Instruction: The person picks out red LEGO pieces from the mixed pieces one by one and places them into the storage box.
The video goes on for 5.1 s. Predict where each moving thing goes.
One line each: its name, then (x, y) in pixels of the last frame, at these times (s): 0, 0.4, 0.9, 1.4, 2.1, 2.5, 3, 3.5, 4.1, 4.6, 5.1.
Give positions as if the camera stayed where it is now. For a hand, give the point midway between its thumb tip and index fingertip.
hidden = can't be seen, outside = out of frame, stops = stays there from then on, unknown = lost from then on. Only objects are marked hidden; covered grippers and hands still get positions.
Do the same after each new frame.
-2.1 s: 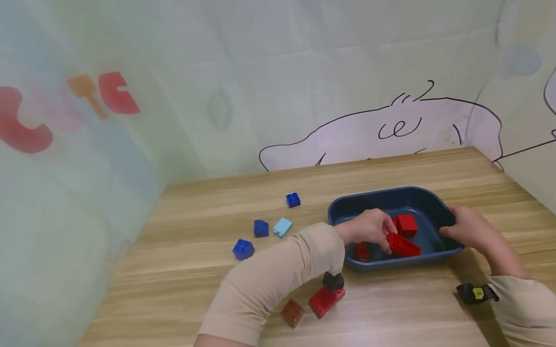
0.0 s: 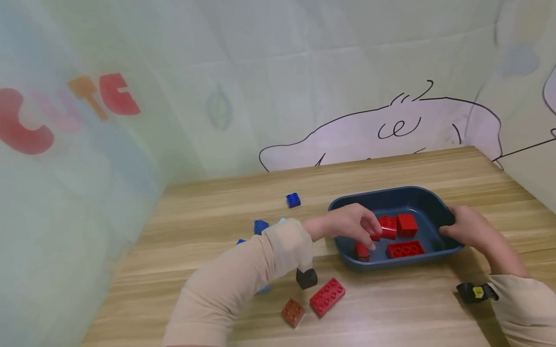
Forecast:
flat red 2x4 LEGO plate: (328, 297) (328, 297) (328, 297) (328, 297) (328, 297) (327, 295) (326, 291) (323, 285) (321, 265) (323, 246) (328, 234)
left hand: (366, 239) (351, 237) (324, 253) (314, 261) (309, 278) (315, 292) (313, 294) (311, 287) (307, 269) (309, 250) (315, 237)

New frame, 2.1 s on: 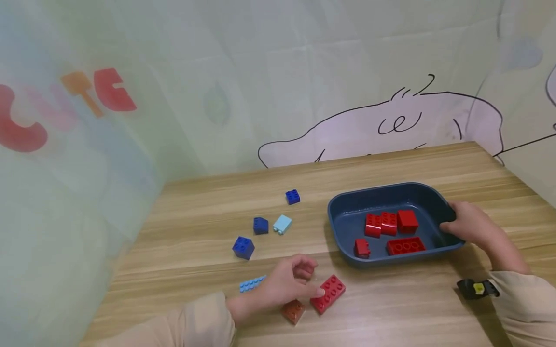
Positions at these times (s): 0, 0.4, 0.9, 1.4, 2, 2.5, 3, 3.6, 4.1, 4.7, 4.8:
flat red 2x4 LEGO plate: (328, 294) (327, 293) (326, 288) (323, 283) (321, 263) (323, 244) (328, 232) (334, 220) (338, 212) (341, 211) (343, 210)
left hand: (309, 276) (315, 289) (313, 292) (311, 285) (307, 267) (309, 248) (314, 235) (321, 223) (324, 216) (328, 215) (329, 214)

